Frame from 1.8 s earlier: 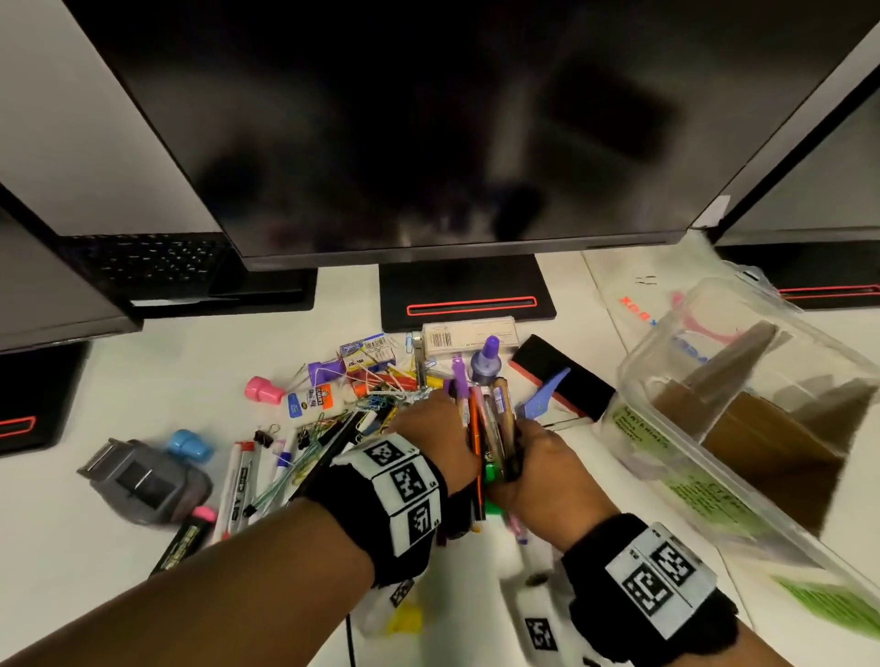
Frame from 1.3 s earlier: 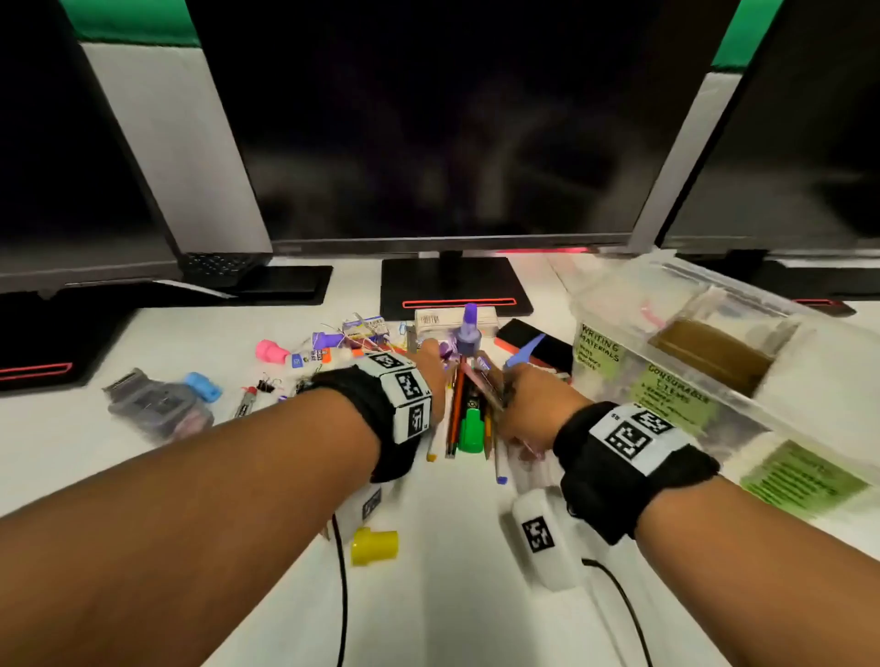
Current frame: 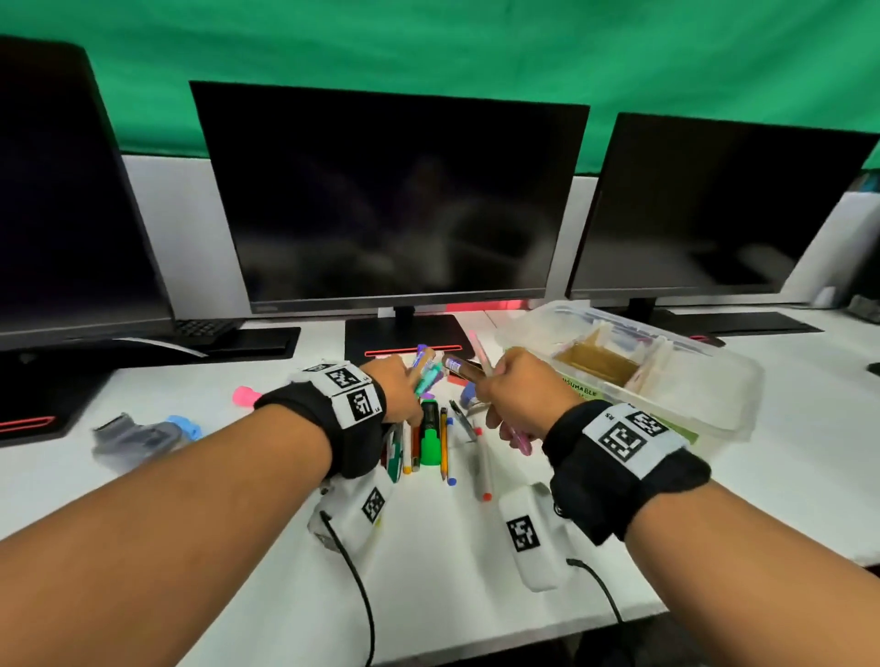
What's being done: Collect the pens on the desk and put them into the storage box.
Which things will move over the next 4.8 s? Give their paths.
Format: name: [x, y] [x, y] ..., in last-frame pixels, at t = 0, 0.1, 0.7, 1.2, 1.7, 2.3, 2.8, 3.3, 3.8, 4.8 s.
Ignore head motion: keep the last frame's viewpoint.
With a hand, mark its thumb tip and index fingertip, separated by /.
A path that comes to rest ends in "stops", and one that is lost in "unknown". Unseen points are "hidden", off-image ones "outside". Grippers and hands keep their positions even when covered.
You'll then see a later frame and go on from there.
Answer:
clear plastic storage box with green labels: [633, 374] [633, 374] [633, 374] [633, 374] [633, 374] [633, 374] [633, 374] [633, 374] [633, 374] [615, 382]
bunch of teal, purple and tan pens: [422, 374] [424, 377] [390, 378] [400, 401] [393, 384] [383, 372] [441, 328] [463, 317] [500, 319] hidden
bunch of pens with green highlighter and pink pen: [488, 388] [495, 386] [436, 419] [428, 428] [420, 397] [452, 401] [495, 322] [528, 343] hidden hidden
left hand: [418, 417]/[401, 384] [418, 419]/[401, 390] [394, 404]/[376, 396] [392, 419]/[382, 402] [385, 403]/[372, 391] [391, 387]/[370, 385] [460, 333]/[451, 333] [482, 320]/[472, 317] [521, 314]/[497, 308] [534, 334]/[543, 328]
right hand: [477, 381]/[489, 385] [475, 374]/[490, 378] [435, 411]/[439, 415] [411, 438]/[436, 421] [430, 417]/[442, 409] [430, 397]/[452, 389] [483, 321]/[481, 325] [517, 337]/[519, 331] [530, 334]/[536, 331] [560, 381]/[547, 379]

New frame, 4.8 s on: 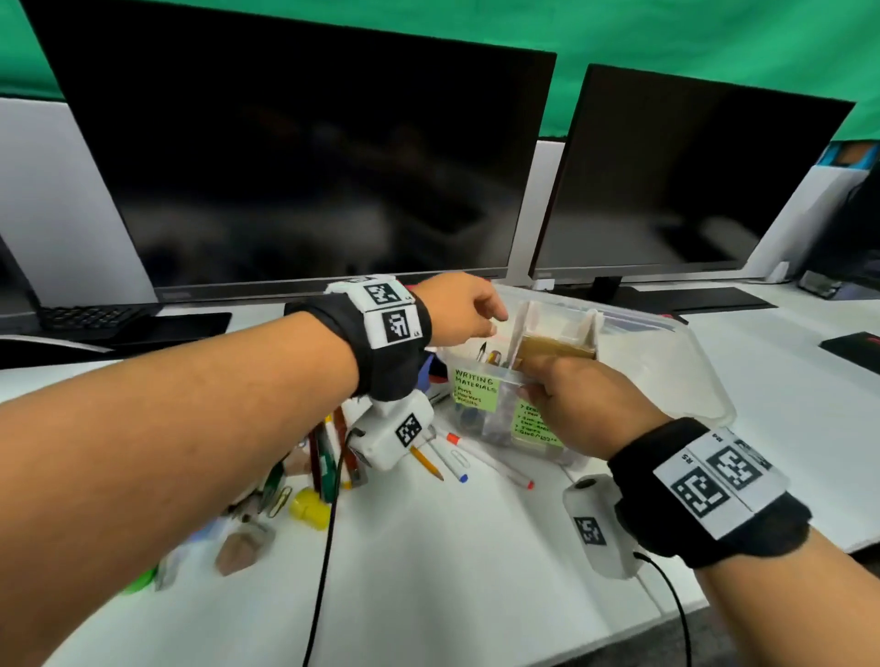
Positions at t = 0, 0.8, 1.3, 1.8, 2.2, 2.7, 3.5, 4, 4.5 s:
clear plastic storage box with green labels: [584, 374] [558, 378] stops
bunch of orange, green and white pens: [333, 454] [331, 463] [326, 432] [322, 400] [318, 375] [231, 386] [289, 420] [292, 421] [274, 413]
bunch of white pens, green pen and yellow pencil: [451, 459] [408, 438] [405, 441] [409, 443] [413, 420] [394, 447] [383, 405] [328, 433] [310, 403]
left hand: [495, 324]/[506, 315] [350, 430]/[327, 423] [355, 446]/[345, 428] [350, 430]/[354, 392] [330, 394]/[335, 328] [274, 384]/[248, 346] [301, 448]/[280, 425] [287, 461]/[274, 435] [293, 440]/[284, 422]
right hand: [524, 379]/[509, 375] [428, 452]/[437, 455] [423, 451]/[428, 425] [408, 431]/[425, 412] [414, 408]/[425, 404] [386, 475]/[419, 441] [387, 405]/[399, 400] [324, 445]/[343, 429] [307, 431]/[326, 426]

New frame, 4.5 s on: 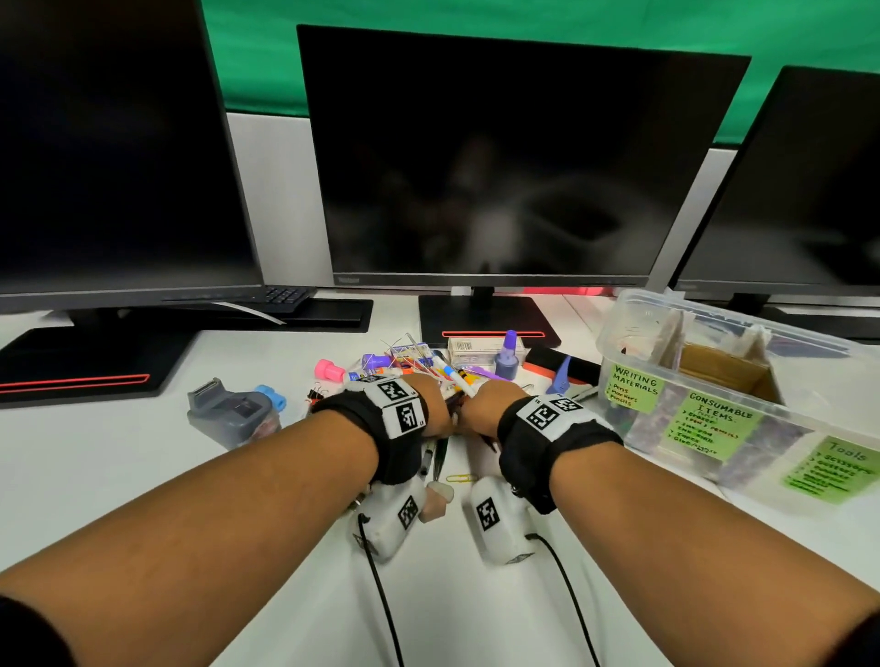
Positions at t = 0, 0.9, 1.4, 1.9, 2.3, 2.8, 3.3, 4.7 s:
clear plastic storage box with green labels: [743, 395] [743, 395] [743, 395] [743, 395] [743, 395] [743, 395] [743, 395] [821, 386]
bunch of orange, green and white pens: [443, 392] [417, 374] [408, 386] [403, 304] [459, 311] [487, 257] [567, 297] [665, 309]
bunch of white pens, green pen and yellow pencil: [462, 388] [445, 394] [472, 398] [495, 368] [483, 371] [574, 312] [674, 312] hidden
left hand: [448, 419]/[435, 403] [410, 411]/[409, 420] [398, 401]/[392, 414] [419, 312]/[419, 320] [482, 313]/[473, 321] [509, 264]/[512, 265] [581, 325]/[572, 331] [676, 331]/[649, 330]
right hand: [460, 413]/[470, 412] [449, 416]/[468, 391] [465, 403]/[490, 409] [495, 391]/[503, 395] [478, 393]/[493, 375] [548, 323]/[556, 328] [642, 303]/[649, 308] [673, 384]/[704, 406]

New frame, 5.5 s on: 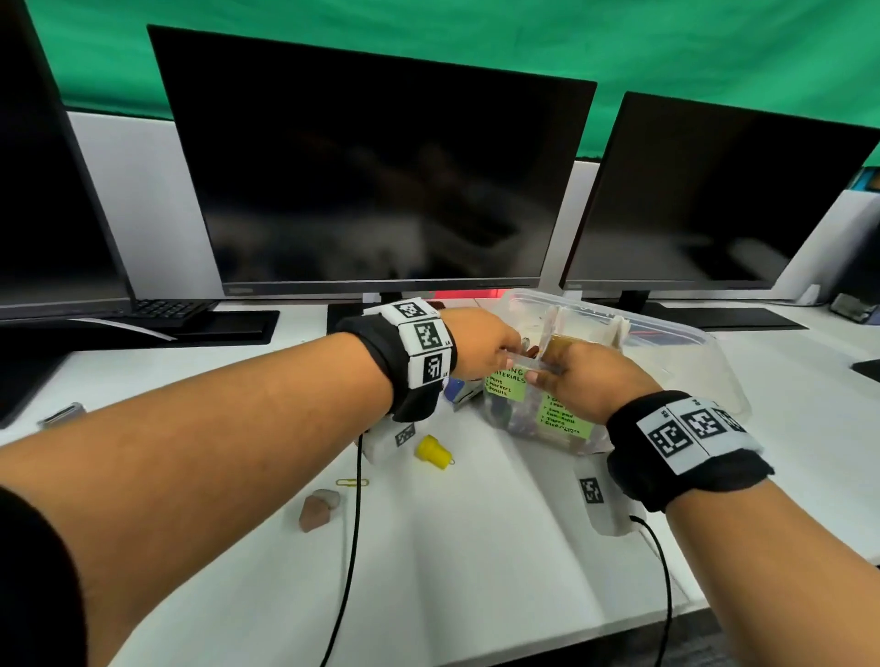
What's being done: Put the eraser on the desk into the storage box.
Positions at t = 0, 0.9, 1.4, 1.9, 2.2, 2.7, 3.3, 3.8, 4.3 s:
clear plastic storage box with green labels: [612, 369] [535, 373] [549, 369] [553, 369] [558, 367] [560, 367] [570, 366] [542, 365] [562, 367]
bunch of dark pens with blue-tipped marker: hidden [237, 457] [307, 440] [302, 398] [326, 424] [340, 415] [344, 419] [192, 350] [258, 403]
left hand: [516, 354]/[517, 350] [277, 454]/[247, 425] [319, 451]/[322, 426] [321, 398]/[327, 397] [334, 436]/[331, 420] [363, 421]/[355, 407] [356, 427]/[357, 409] [234, 353]/[234, 349] [281, 430]/[267, 398]
right hand: [527, 370]/[535, 368] [485, 346]/[521, 370] [483, 344]/[521, 368] [483, 343]/[522, 362] [485, 344]/[523, 361] [484, 344]/[522, 362] [484, 344]/[523, 361] [491, 354]/[510, 359] [511, 373]/[513, 352]

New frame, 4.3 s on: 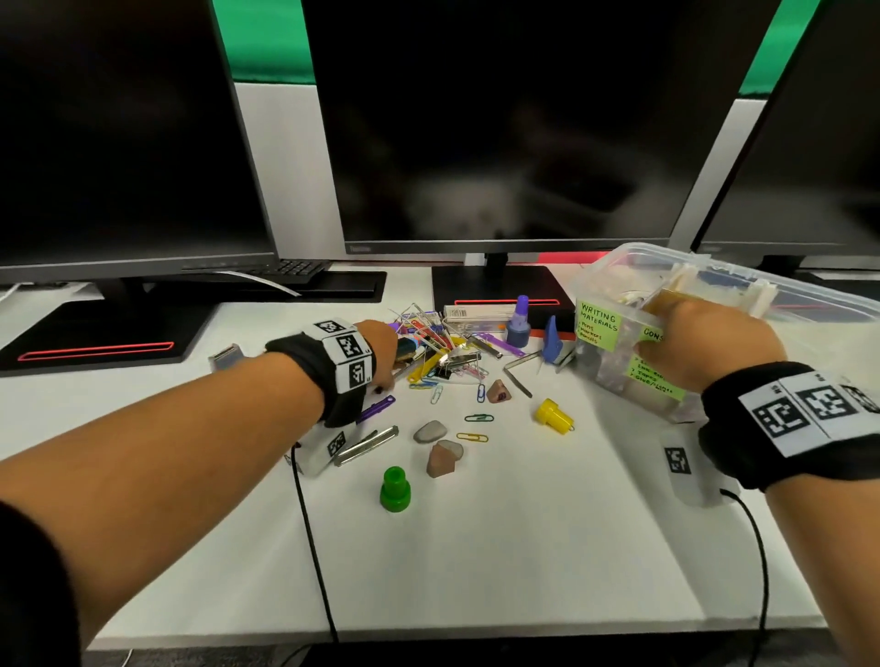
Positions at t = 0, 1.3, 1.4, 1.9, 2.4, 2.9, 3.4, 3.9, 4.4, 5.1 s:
clear plastic storage box with green labels: [726, 334] [729, 327] [728, 328] [711, 328] [719, 328] [741, 320] [751, 326] [757, 329] [760, 336] [710, 334]
bunch of dark pens with blue-tipped marker: [396, 353] [415, 338] [407, 317] [376, 280] [422, 274] [517, 281] [595, 266] [649, 255] hidden hidden
left hand: [399, 384]/[384, 354] [411, 365]/[399, 347] [413, 345]/[399, 333] [394, 320]/[385, 310] [443, 304]/[438, 291] [536, 317]/[515, 307] [607, 292]/[605, 291] [648, 282]/[641, 273] [642, 291]/[625, 277] [423, 327]/[430, 312]
right hand: [646, 341]/[645, 319] [641, 343]/[643, 322] [640, 342]/[640, 321] [642, 343]/[637, 318] [633, 340]/[638, 320] [613, 253]/[599, 226] [662, 275]/[654, 255] [680, 339]/[685, 351] [682, 335]/[696, 349] [585, 328]/[597, 319]

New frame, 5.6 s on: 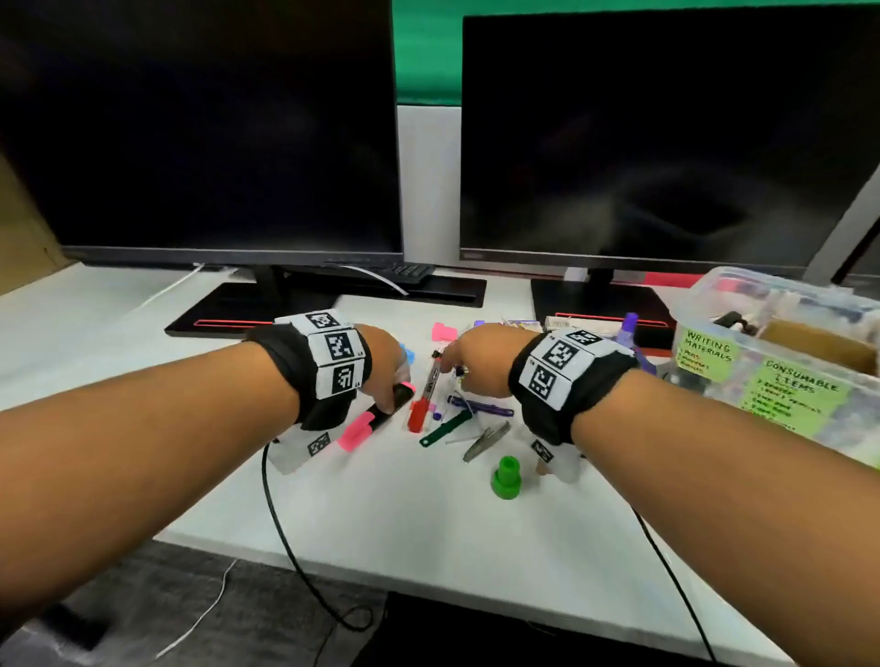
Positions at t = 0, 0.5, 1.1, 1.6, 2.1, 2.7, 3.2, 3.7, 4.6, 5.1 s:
clear plastic storage box with green labels: [791, 358] [791, 358] [791, 358] [791, 358] [791, 358] [852, 366] [879, 339] [864, 351] outside outside
pink and black highlighter: [375, 417] [400, 408] [419, 397] [434, 348] [575, 293] [816, 278] [736, 294] [721, 312] stops
red-capped marker and white pen bunch: [428, 393] [440, 401] [465, 396] [484, 333] [609, 288] [850, 260] [756, 291] hidden hidden [733, 310]
left hand: [400, 399]/[380, 385] [412, 416]/[393, 404] [439, 393]/[421, 389] [444, 341]/[435, 348] [573, 283]/[580, 288] [710, 331]/[730, 317] [715, 333]/[722, 332] [706, 325]/[707, 328] [549, 386]/[553, 374] [513, 498]/[510, 466]
right hand: [466, 372]/[436, 364] [464, 395]/[432, 383] [492, 393]/[485, 386] [508, 344]/[510, 352] [576, 290]/[570, 300] [793, 257]/[797, 293] [729, 276]/[741, 282] [741, 298]/[712, 281] [647, 322]/[625, 320] [537, 471]/[555, 444]

